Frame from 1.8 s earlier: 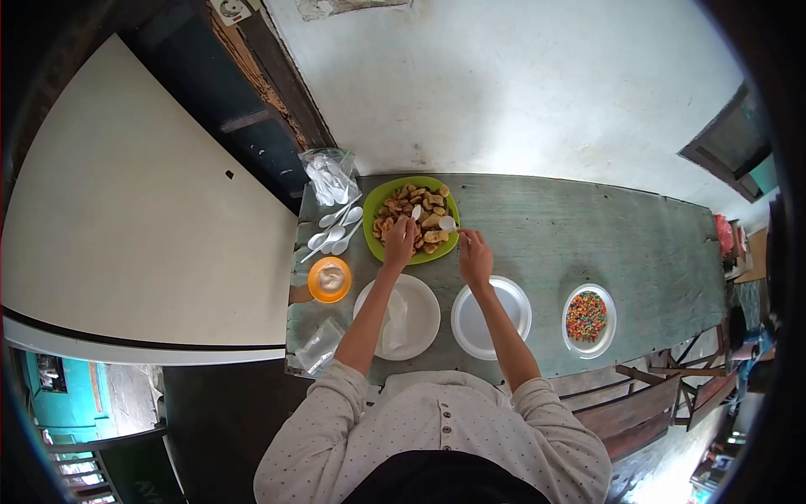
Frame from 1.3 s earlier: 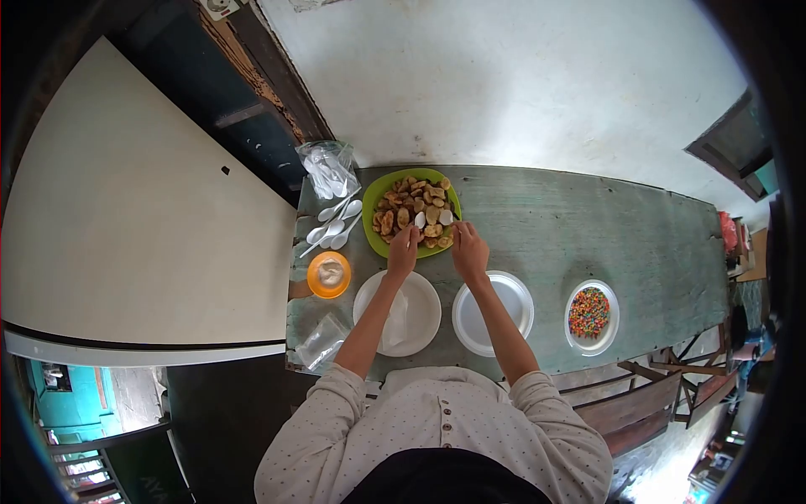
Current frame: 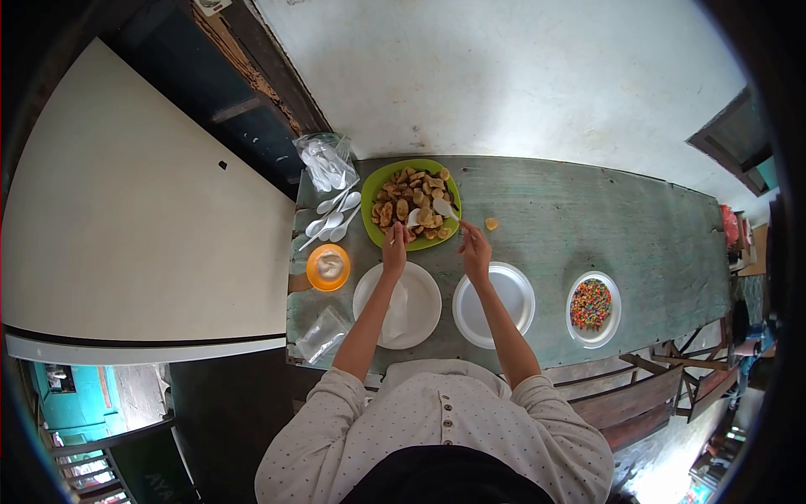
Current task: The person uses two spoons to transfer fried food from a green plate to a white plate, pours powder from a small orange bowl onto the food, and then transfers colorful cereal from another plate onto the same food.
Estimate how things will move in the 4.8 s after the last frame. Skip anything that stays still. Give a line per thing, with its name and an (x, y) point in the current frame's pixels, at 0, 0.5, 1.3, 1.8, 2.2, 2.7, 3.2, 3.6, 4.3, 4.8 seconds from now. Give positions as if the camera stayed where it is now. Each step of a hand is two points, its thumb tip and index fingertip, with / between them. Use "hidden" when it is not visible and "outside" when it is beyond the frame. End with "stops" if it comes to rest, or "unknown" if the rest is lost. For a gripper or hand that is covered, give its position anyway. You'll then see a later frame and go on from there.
white plastic spoon: (411, 223) (408, 226) (474, 297) (473, 307) (474, 308) (475, 309) (480, 305) (479, 306) (473, 309) (481, 308)
white plastic spoon: (450, 213) (442, 221) (512, 300) (517, 311) (509, 314) (502, 311) (499, 306) (499, 303) (515, 302) (507, 308)
oblong fried food piece: hidden (426, 217) (492, 287) (492, 305) (491, 305) (493, 305) (493, 304) stops
left hand: (396, 221)/(406, 234) (387, 223)/(401, 236) (461, 299)/(461, 311) (468, 308)/(464, 318) (469, 310)/(464, 319) (472, 314)/(467, 320) (476, 309)/(472, 313) (475, 308)/(472, 311) (468, 309)/(465, 319) (470, 307)/(468, 319)
right hand: (463, 230)/(457, 222) (459, 234)/(453, 228) (531, 317)/(524, 308) (535, 327)/(530, 318) (520, 331)/(516, 325) (512, 323)/(508, 321) (512, 314)/(503, 313) (509, 305)/(503, 307) (531, 307)/(524, 305) (519, 319)/(514, 314)

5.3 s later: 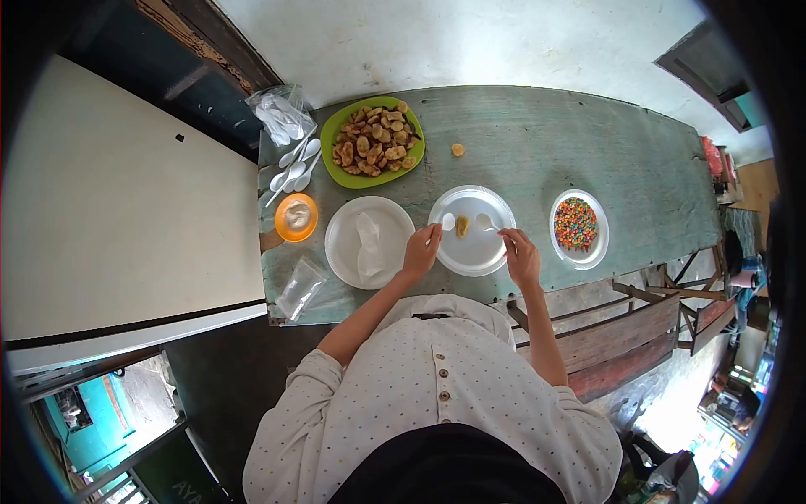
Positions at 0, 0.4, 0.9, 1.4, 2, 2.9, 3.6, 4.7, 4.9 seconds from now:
white plastic spoon: (445, 226) (449, 222) (436, 160) (440, 151) (433, 175) (462, 231) (464, 222) (458, 225) (459, 234)
white plastic spoon: (491, 227) (496, 221) (483, 152) (468, 155) (469, 177) (500, 231) (504, 228) (506, 221) (502, 220)
small round fried food piece: (457, 150) (457, 150) (457, 150) (453, 150) (454, 167) (483, 216) stops
left hand: (439, 226)/(438, 237) (444, 224)/(443, 236) (432, 162)/(431, 175) (443, 156)/(438, 166) (430, 187)/(430, 198) (460, 236)/(457, 247) (460, 229)/(458, 240) (454, 229)/(452, 240) (455, 236)/(452, 248)
right hand: (505, 237)/(501, 234) (510, 230)/(506, 227) (499, 165)/(495, 160) (490, 165)/(483, 162) (498, 189)/(488, 186) (522, 246)/(517, 238) (521, 244)/(517, 235) stops

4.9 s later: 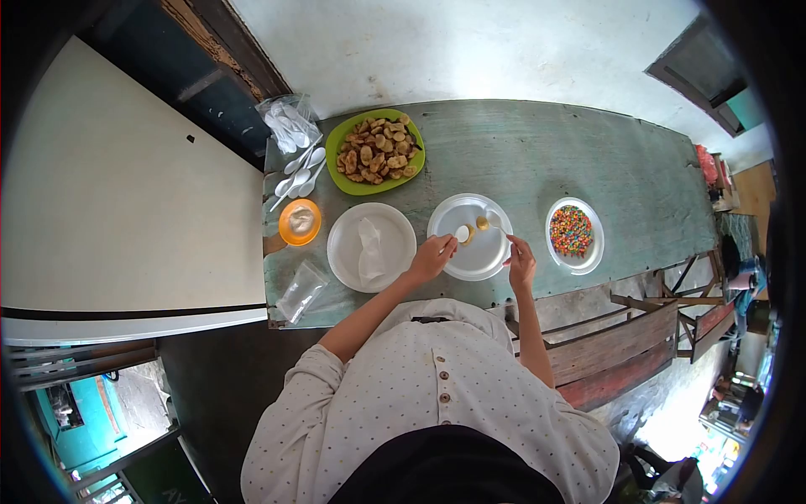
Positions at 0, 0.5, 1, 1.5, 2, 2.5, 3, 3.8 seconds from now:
white plastic spoon: (457, 237) (453, 234) (434, 199) (394, 173) (390, 169) (408, 181) (461, 221) (459, 214)
white plastic spoon: (499, 226) (494, 233) (475, 207) (429, 166) (425, 167) (456, 187) (493, 229) (490, 225)
round fried food piece: hidden hidden (408, 170) (408, 170) (412, 164) (441, 180) (479, 222) (475, 221)
left hand: (453, 239)/(451, 251) (451, 241)/(448, 250) (432, 211)/(432, 222) (391, 181)/(394, 194) (388, 178)/(391, 191) (403, 194)/(407, 205) (456, 231)/(454, 241) (457, 228)/(453, 233)
right hand: (514, 245)/(509, 236) (510, 251)/(504, 242) (494, 224)/(488, 218) (441, 173)/(437, 172) (444, 177)/(435, 175) (483, 199)/(474, 196) (513, 237)/(506, 234) (504, 233)/(497, 229)

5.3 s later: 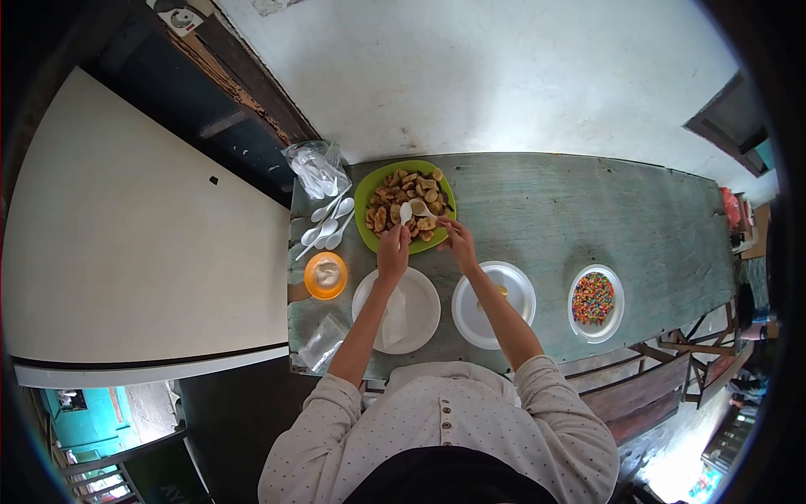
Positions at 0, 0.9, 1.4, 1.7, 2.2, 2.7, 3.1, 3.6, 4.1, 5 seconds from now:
white plastic spoon: (404, 217) (483, 325) (480, 324) (476, 312) (415, 209) (410, 191) (415, 208) (475, 302) (472, 319) (478, 316)
white plastic spoon: (428, 213) (512, 314) (513, 322) (516, 296) (458, 189) (441, 193) (453, 211) (510, 300) (507, 316) (512, 312)
fried food piece: (417, 207) (500, 303) (496, 310) (495, 310) (495, 310) (495, 310) (495, 310) (495, 310) hidden hidden
fried food piece: hidden hidden hidden hidden hidden (428, 189) (440, 204) (495, 288) (491, 305) (496, 303)
left hand: (406, 228)/(407, 237) (479, 335)/(475, 337) (475, 335)/(471, 336) (468, 324)/(465, 328) (409, 217)/(414, 228) (407, 196)/(412, 208) (408, 219)/(413, 230) (469, 306)/(467, 315) (466, 326)/(463, 333) (473, 325)/(469, 332)
right hand: (448, 221)/(439, 216) (529, 328)/(523, 321) (524, 333)/(521, 328) (531, 311)/(526, 304) (472, 203)/(467, 194) (458, 199)/(450, 196) (480, 220)/(469, 216) (532, 309)/(523, 302) (531, 323)/(522, 317) (530, 328)/(526, 320)

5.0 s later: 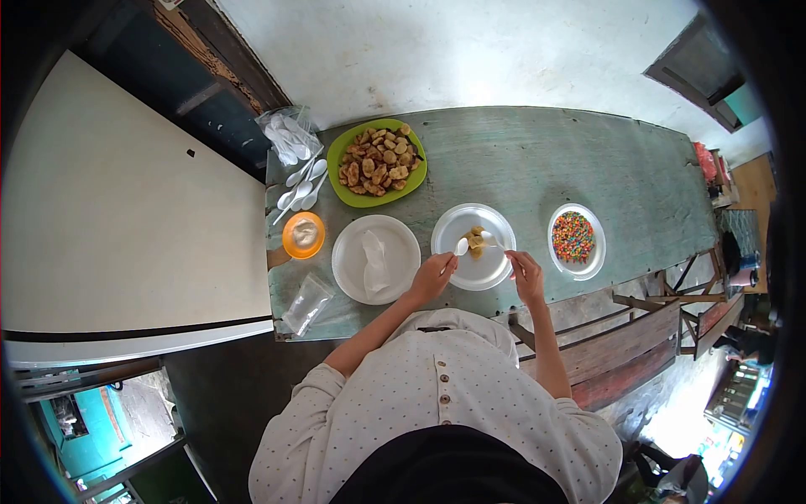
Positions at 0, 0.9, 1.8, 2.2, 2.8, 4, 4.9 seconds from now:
white plastic spoon: (458, 251) (456, 248) (389, 149) (388, 151) (435, 218) (458, 261) (455, 267)
white plastic spoon: (492, 246) (489, 241) (414, 143) (412, 150) (481, 221) (489, 256) (490, 263)
fried food piece: hidden hidden hidden (401, 154) (466, 213) (472, 251) (467, 260)
left hand: (455, 259)/(452, 269) (454, 257)/(451, 264) (390, 155)/(389, 167) (388, 159)/(387, 171) (427, 228)/(426, 238) (458, 267)/(452, 274) (455, 269)/(450, 279)
right hand: (512, 259)/(507, 253) (507, 253)/(498, 244) (424, 148)/(420, 145) (428, 157)/(420, 154) (508, 231)/(497, 226) (503, 264)/(498, 262) (505, 273)/(501, 270)

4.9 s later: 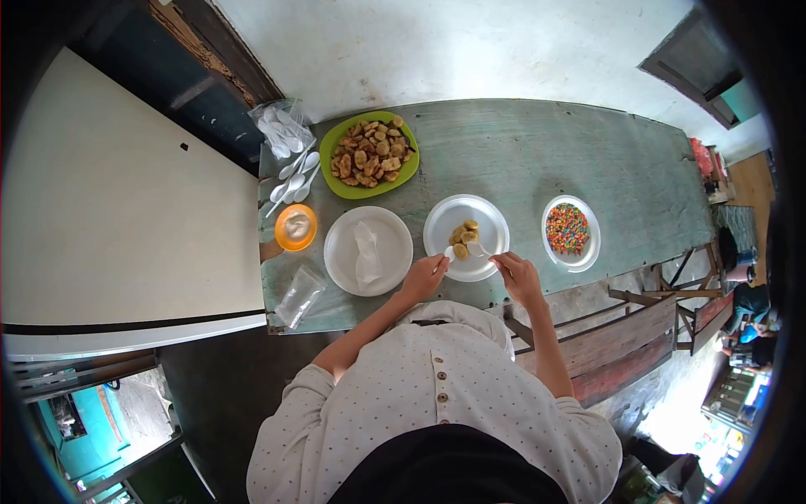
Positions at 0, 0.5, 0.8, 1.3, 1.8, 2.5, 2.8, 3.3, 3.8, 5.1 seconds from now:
white plastic spoon: (447, 257) (446, 256) (450, 254) (448, 253) (447, 253) (400, 193) (373, 155) (371, 150) (418, 169) (469, 215)
white plastic spoon: (482, 253) (477, 249) (477, 245) (479, 240) (478, 246) (436, 173) (404, 142) (397, 148) (464, 181) (493, 252)
fried food piece: hidden hidden hidden hidden hidden hidden (382, 139) (383, 140) (450, 167) (484, 245)
left hand: (447, 259)/(442, 270) (444, 255)/(443, 267) (443, 249)/(446, 263) (441, 248)/(444, 262) (437, 247)/(443, 260) (392, 197)/(398, 210) (372, 159)/(374, 172) (373, 155)/(374, 166) (414, 188)/(415, 197) (466, 226)/(460, 228)
right hand: (498, 263)/(494, 260) (493, 264)/(487, 259) (495, 259)/(488, 256) (499, 256)/(493, 252) (496, 258)/(491, 256) (456, 187)/(450, 181) (417, 153)/(413, 149) (415, 155)/(406, 153) (491, 195)/(481, 190) (506, 267)/(501, 261)

